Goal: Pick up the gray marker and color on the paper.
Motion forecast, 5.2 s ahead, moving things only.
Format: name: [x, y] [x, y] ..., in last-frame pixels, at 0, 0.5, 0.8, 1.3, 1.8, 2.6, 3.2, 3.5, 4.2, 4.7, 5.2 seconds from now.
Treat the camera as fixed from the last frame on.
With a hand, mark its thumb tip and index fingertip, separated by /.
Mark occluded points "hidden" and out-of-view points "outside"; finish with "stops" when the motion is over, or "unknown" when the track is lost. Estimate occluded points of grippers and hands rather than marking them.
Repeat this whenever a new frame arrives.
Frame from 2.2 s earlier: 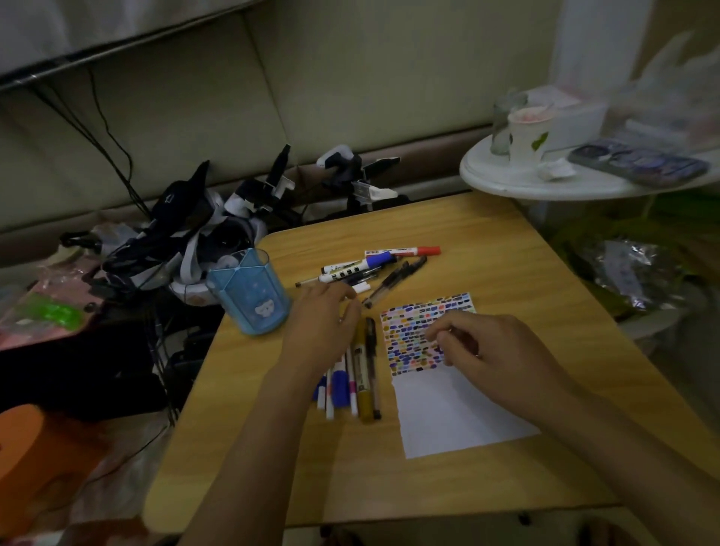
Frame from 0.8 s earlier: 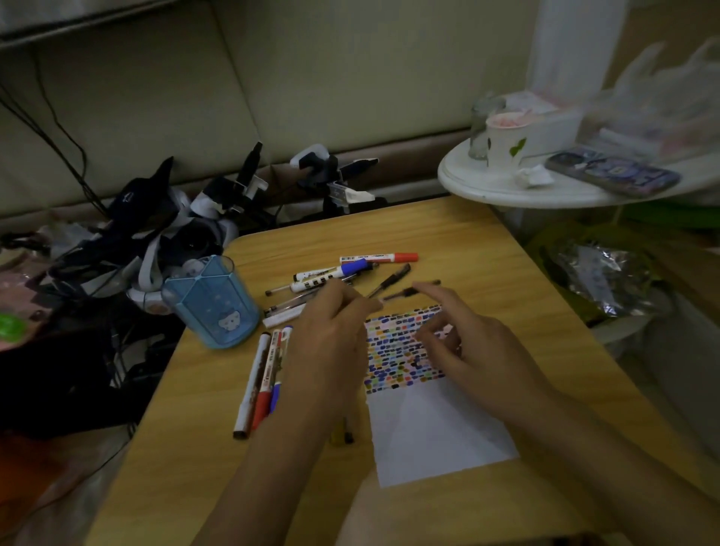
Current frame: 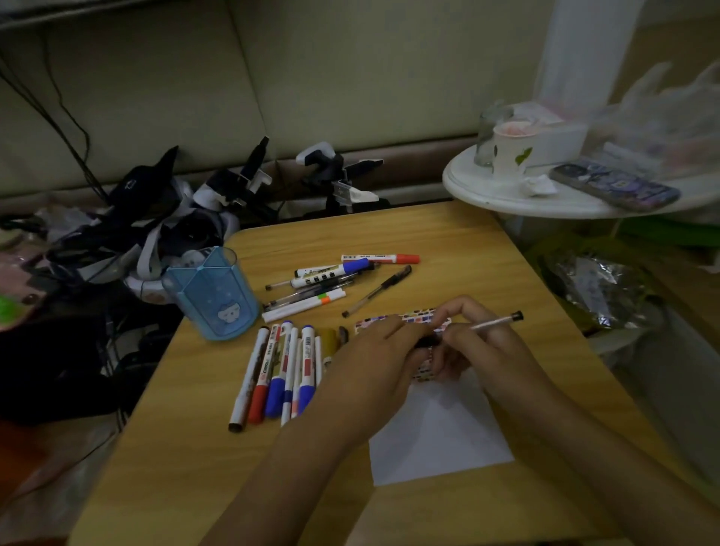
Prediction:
black gel pen with clear barrel: [469, 330] [477, 332] [482, 330] [509, 337] [516, 344] stops
left hand: [421, 345]/[434, 326] [436, 347]/[437, 355] [443, 339]/[440, 345] [434, 396]/[424, 328] [434, 410]/[421, 336] stops
right hand: [443, 328]/[428, 330] [440, 324]/[439, 344] [446, 325]/[443, 340] [467, 347]/[465, 337] [473, 359]/[477, 365] stops

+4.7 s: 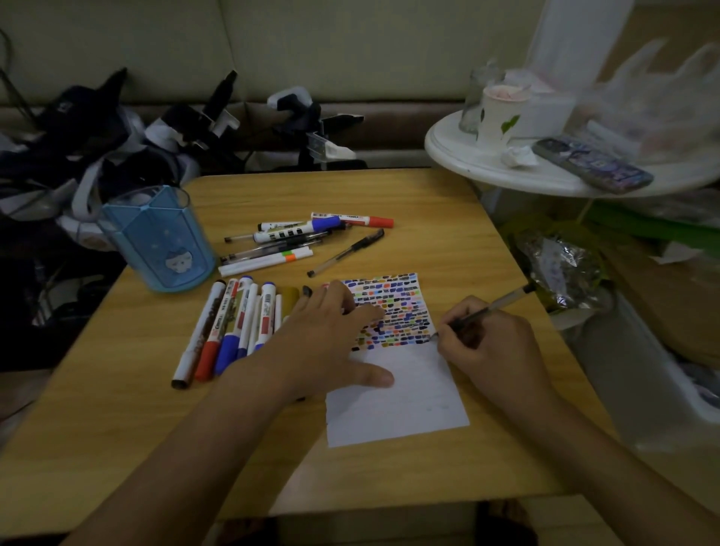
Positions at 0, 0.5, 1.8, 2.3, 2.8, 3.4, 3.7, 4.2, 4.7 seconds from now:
black gel pen with clear barrel: [481, 313] [481, 314] [463, 281] [413, 279] [397, 284] [386, 280] [377, 284] [372, 286] [369, 283]
left hand: [397, 372]/[390, 301] [396, 373]/[389, 301] [338, 316]/[367, 261] [321, 295]/[352, 237] [341, 307]/[369, 252] [352, 288]/[352, 297] [344, 292]/[345, 301] [336, 288]/[341, 297] [337, 282]/[349, 284]
right hand: [438, 328]/[440, 332] [437, 327]/[440, 333] [415, 287]/[421, 286] [386, 272]/[385, 278] [373, 283]/[371, 289] [387, 260]/[378, 270] [383, 273]/[387, 286] [379, 269]/[388, 293] [380, 267]/[377, 300]

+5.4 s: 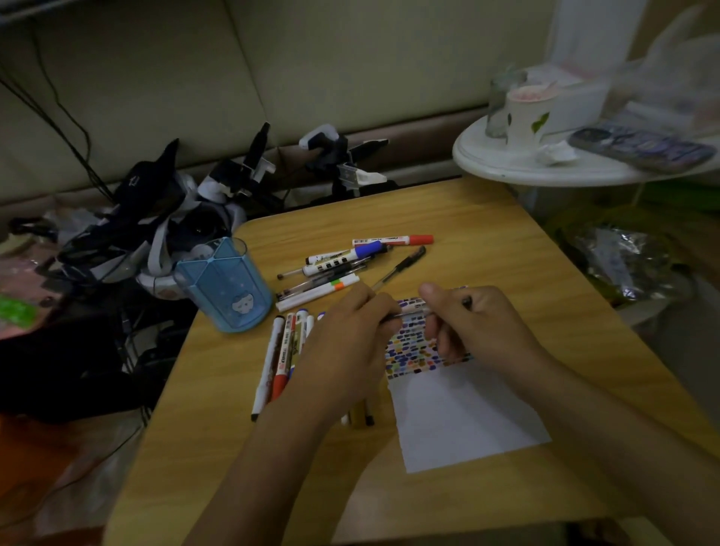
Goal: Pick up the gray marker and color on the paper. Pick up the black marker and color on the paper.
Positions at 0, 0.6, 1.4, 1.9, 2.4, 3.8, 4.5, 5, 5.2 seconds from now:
black gel pen with clear barrel: [417, 310] [420, 310] [313, 341] hidden hidden [310, 352] stops
gray gel pen with black cap: [395, 271] [395, 271] [395, 271] [395, 271] [395, 271] [470, 311] [506, 327] [531, 328] [536, 325]
left hand: [397, 314]/[403, 313] [397, 331]/[402, 318] [331, 333]/[329, 336] [343, 313]/[343, 302] [393, 295]/[386, 294] [441, 338]/[434, 280] [475, 352]/[459, 352] [488, 342]/[480, 352] [485, 333]/[479, 347]
right hand: [423, 281]/[428, 333] [429, 284]/[431, 315] [430, 292]/[422, 320] [434, 295]/[428, 322] [454, 297]/[448, 322] [464, 297]/[456, 311] [481, 321]/[464, 342] [506, 315]/[491, 340] [512, 309]/[495, 331]

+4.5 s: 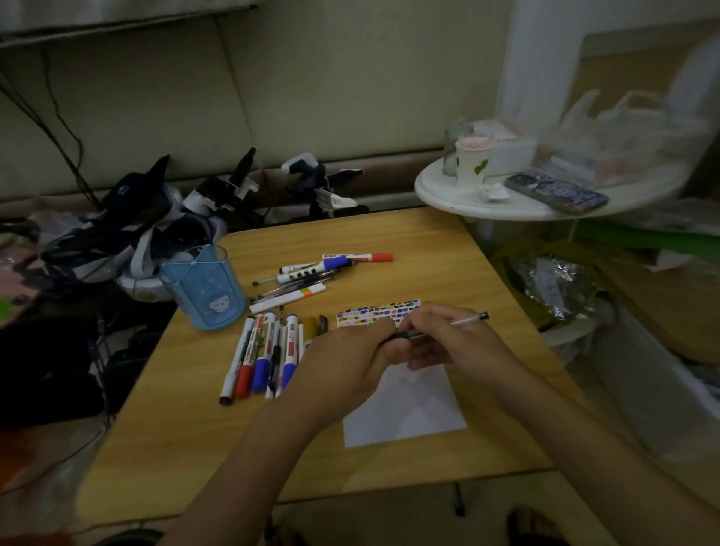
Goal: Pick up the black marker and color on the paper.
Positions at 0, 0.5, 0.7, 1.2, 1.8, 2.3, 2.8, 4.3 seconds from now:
gray gel pen with black cap: [439, 328] [459, 329] [463, 327] [485, 309] [476, 325] stops
left hand: [404, 340]/[397, 344] [417, 334]/[416, 346] [415, 327]/[414, 340] [398, 378]/[392, 321] stops
right hand: [412, 317]/[398, 333] [434, 315]/[422, 334] [441, 311]/[426, 328] [448, 326]/[447, 324] [438, 341]/[436, 344] stops

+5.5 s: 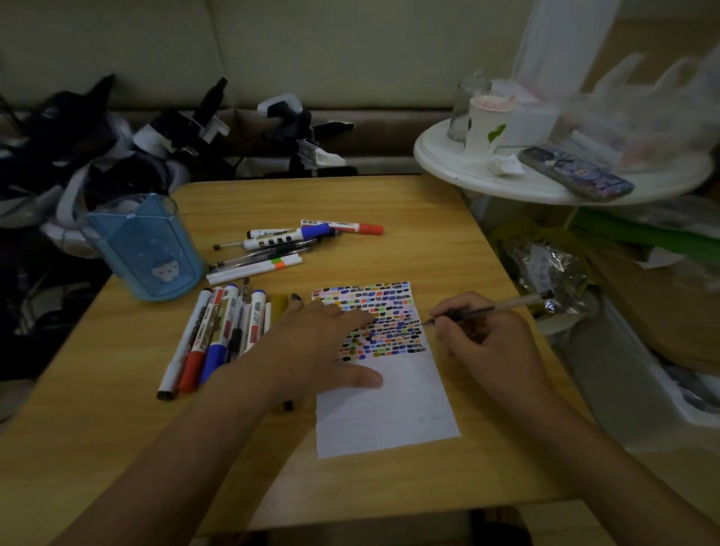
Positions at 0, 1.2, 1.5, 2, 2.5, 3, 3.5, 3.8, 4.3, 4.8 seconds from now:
gray gel pen with black cap: [487, 310] [450, 304] [429, 306] [402, 308] [392, 319] [363, 314] [284, 321] [279, 340] [264, 346] [264, 346]
left hand: [386, 378]/[378, 310] [368, 326]/[391, 304] [379, 322]/[398, 316] [382, 316]/[381, 316] [367, 315]/[367, 325] [343, 309]/[358, 309] [265, 306]/[286, 308] [274, 320]/[291, 319] [265, 290]/[283, 284] [280, 281]/[271, 277]
right hand: [438, 317]/[431, 317] [415, 303]/[414, 307] [399, 311]/[395, 307] [408, 301]/[406, 309] [394, 314]/[400, 330] [381, 312]/[375, 325] [391, 313]/[378, 301] [389, 313]/[376, 294] [391, 319]/[374, 307] [399, 316]/[382, 305]

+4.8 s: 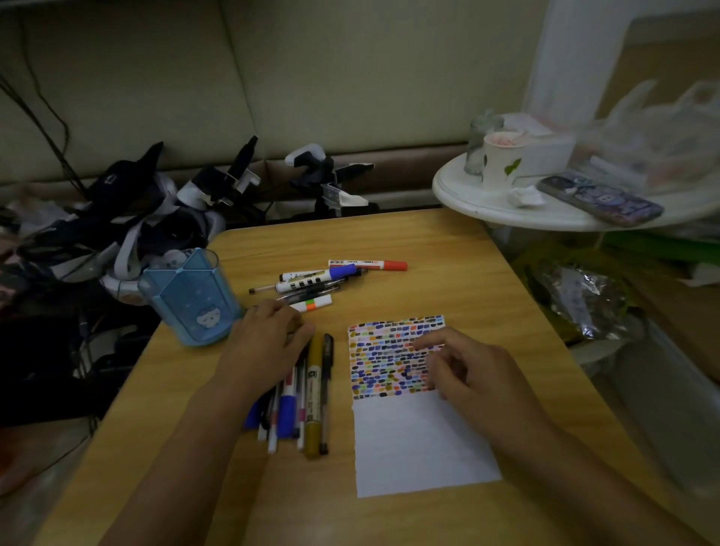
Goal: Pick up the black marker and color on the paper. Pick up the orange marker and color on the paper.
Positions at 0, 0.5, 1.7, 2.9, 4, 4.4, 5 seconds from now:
white marker with orange band: [300, 307] [300, 307] [304, 312] [301, 312] [406, 357] [449, 375] [458, 358]
left hand: [312, 323]/[303, 318] [315, 317]/[306, 312] [318, 321]/[314, 320] [317, 319]/[312, 324] [384, 354]/[409, 337] [415, 348]/[421, 348] [412, 366]/[412, 362]
right hand: [428, 355]/[411, 345] [435, 356]/[418, 350] [437, 354]/[418, 354] [439, 353]/[420, 355] [427, 352]/[418, 339] [439, 357]/[442, 345] [433, 335]/[425, 353]

